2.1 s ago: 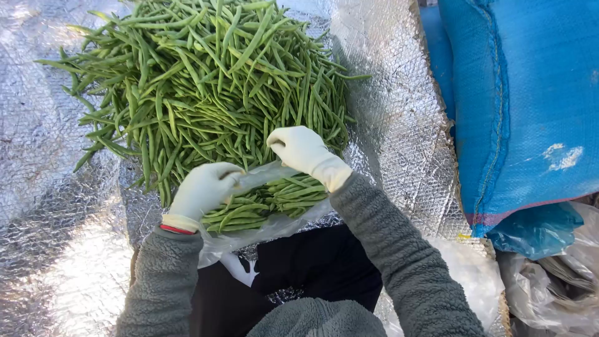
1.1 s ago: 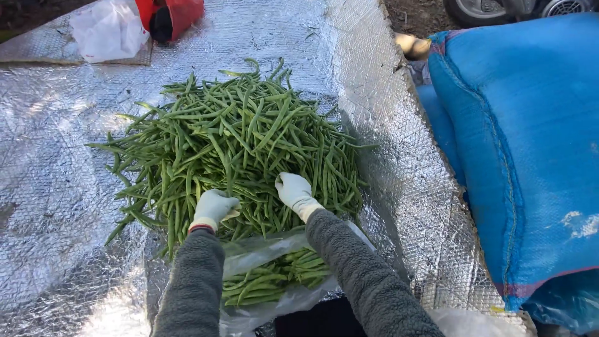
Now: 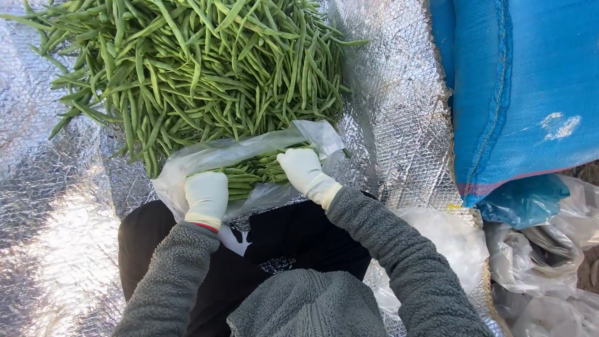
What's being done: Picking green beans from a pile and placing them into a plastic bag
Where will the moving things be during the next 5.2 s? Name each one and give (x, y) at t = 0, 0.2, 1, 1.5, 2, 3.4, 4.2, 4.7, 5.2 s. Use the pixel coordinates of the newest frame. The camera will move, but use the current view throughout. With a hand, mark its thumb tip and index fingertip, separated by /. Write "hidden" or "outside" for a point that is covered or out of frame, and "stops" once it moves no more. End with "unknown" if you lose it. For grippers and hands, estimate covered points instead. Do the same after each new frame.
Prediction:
clear plastic bag: (251, 173) (254, 174) (259, 185) (259, 185) (259, 185) (254, 187) (266, 162) stops
green bean: hidden hidden hidden hidden hidden hidden hidden (247, 16) (262, 143)
green bean: hidden hidden hidden hidden hidden hidden hidden (254, 36) (289, 63)
left hand: (215, 182)/(216, 186) (216, 184)/(218, 186) (202, 108)/(202, 103) (214, 114)/(206, 117) (206, 113)/(204, 115) (219, 198)/(219, 197) (238, 45)/(244, 40) (257, 55)/(242, 40) (238, 166)/(243, 156)
right hand: (287, 160)/(285, 160) (290, 159)/(289, 160) (267, 97)/(264, 92) (241, 96)/(240, 87) (252, 88)/(253, 85) (284, 182)/(282, 172) (240, 53)/(241, 37) (245, 68)/(250, 67) (288, 94)/(277, 82)

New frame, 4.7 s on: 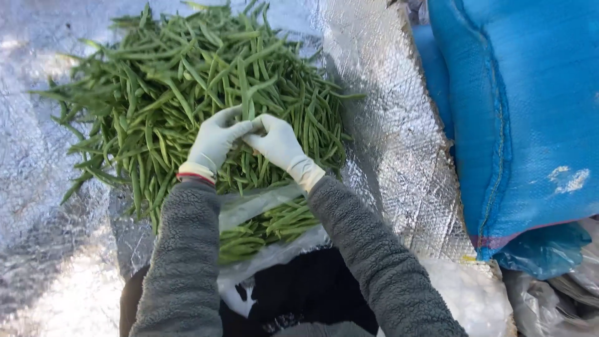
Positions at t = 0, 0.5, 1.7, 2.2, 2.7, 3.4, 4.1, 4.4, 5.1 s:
clear plastic bag: (267, 234) (267, 234) (251, 229) (257, 231) (257, 231) (257, 231) (253, 228) (255, 237) (262, 236)
green bean: (243, 92) (262, 206) hidden hidden hidden hidden hidden hidden hidden
green bean: (251, 108) (283, 132) hidden hidden hidden hidden hidden hidden hidden
left hand: (254, 124)/(240, 110) (239, 230)/(243, 220) (214, 238)/(213, 231) (201, 171)/(200, 161) (206, 147)/(193, 146) (170, 166)/(172, 161) (212, 231)/(213, 232) (188, 240)/(191, 234) (248, 265)/(237, 247)
right hand: (244, 136)/(248, 134) (284, 160)/(274, 149) (294, 215)/(293, 207) (292, 148)/(289, 149) (289, 147)/(283, 140) (292, 140)/(296, 134) (301, 208)/(296, 207) (304, 211)/(312, 210) (307, 250)/(298, 230)

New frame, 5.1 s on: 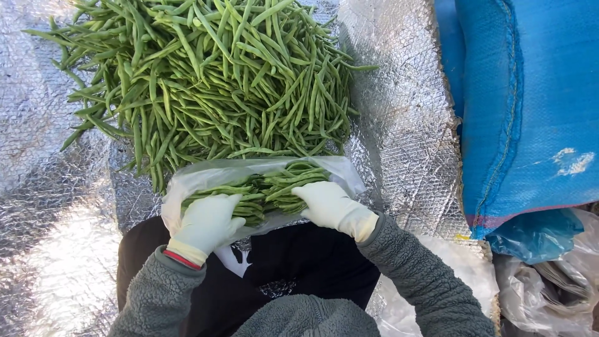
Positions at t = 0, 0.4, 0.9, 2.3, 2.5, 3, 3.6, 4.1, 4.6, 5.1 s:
left hand: (246, 220)/(237, 203) (156, 173)/(162, 161) (148, 159)/(135, 152) (222, 196)/(224, 196) (213, 201)/(212, 185) (204, 197)/(188, 178) (251, 218)/(258, 199) (170, 151)/(171, 145) (156, 163)/(155, 163) (227, 221)/(238, 201)
right hand: (305, 211)/(298, 192) (261, 143)/(259, 144) (258, 158)/(256, 141) (293, 178)/(291, 180) (296, 168)/(295, 170) (302, 184)/(299, 163) (328, 126)/(320, 117) (304, 121)/(292, 116) (314, 113)/(309, 112) (308, 180)/(302, 176)

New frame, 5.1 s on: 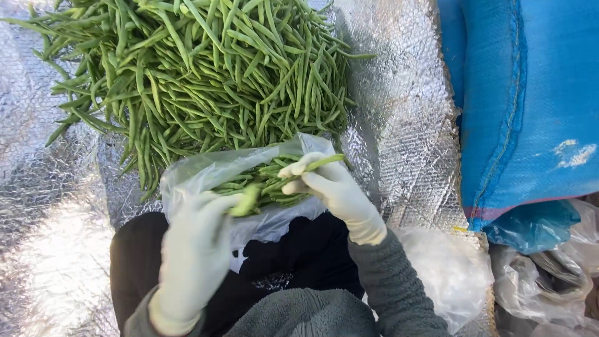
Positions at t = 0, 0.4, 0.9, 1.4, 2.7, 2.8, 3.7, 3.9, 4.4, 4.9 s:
green bean: hidden hidden hidden hidden (116, 167) (90, 170) hidden hidden hidden hidden
long green bean: hidden hidden hidden hidden (388, 79) (426, 102) (287, 190) (292, 187) hidden hidden
left hand: (223, 219)/(234, 197) (219, 191)/(213, 183) (228, 194)/(217, 184) (98, 173)/(89, 155) (117, 172)/(116, 172) (95, 179)/(94, 172) (106, 183)/(109, 181) (142, 177)/(131, 182) (99, 168)/(97, 163) (230, 186)/(232, 190)
right hand: (305, 174)/(299, 170) (304, 182)/(303, 180) (303, 209)/(296, 185) (320, 121)/(315, 106) (365, 113)/(351, 102) (380, 109)/(367, 108) (297, 192)/(295, 189) (305, 189)/(308, 185) (305, 170)/(306, 169) (310, 164)/(309, 170)

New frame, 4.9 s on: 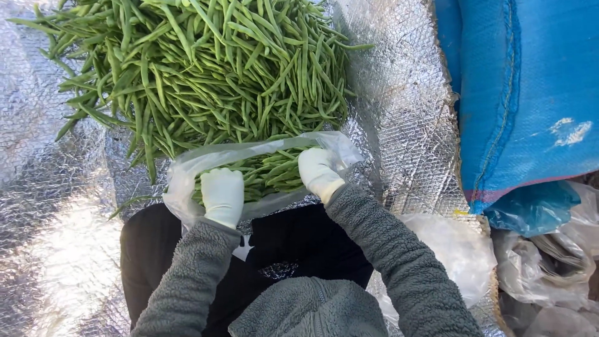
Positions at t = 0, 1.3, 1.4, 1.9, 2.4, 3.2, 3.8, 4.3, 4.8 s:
clear plastic bag: (262, 176) (261, 185) (261, 185) (261, 185) (261, 185) (259, 174) (259, 172) (258, 176) (240, 166)
thin green bean: (133, 201) (133, 201) (133, 201) (133, 201) (133, 201) (133, 201) (133, 201) (133, 201) (147, 197)
left hand: (235, 178)/(237, 182) (127, 142)/(124, 134) (133, 163)/(129, 169) (162, 163)/(150, 165) (149, 171)/(146, 169) (244, 184)/(248, 187) (225, 181)/(228, 185) (227, 189)/(230, 187) (135, 168)/(137, 163)
right hand: (313, 159)/(312, 164) (351, 119)/(341, 108) (345, 118)/(337, 110) (331, 121)/(326, 116) (371, 110)/(364, 102) (299, 169)/(305, 172) (299, 175)/(299, 163) (295, 167)/(292, 153) (326, 99)/(315, 92)

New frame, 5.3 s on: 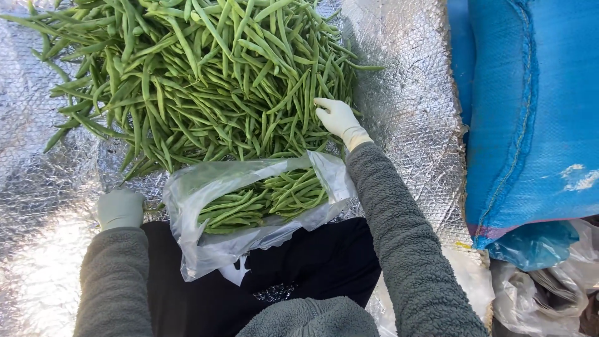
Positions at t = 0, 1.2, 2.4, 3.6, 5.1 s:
clear plastic bag: (260, 206) (260, 206) (253, 195) (260, 201) (260, 201)
left hand: (135, 208)/(137, 208) (254, 210)/(269, 208) (250, 212)/(258, 197) (264, 118)/(265, 120) (247, 187)/(257, 173)
right hand: (321, 112)/(315, 102) (321, 133)/(312, 127) (321, 146)/(305, 138) (332, 116)/(336, 115) (319, 125)/(316, 122)

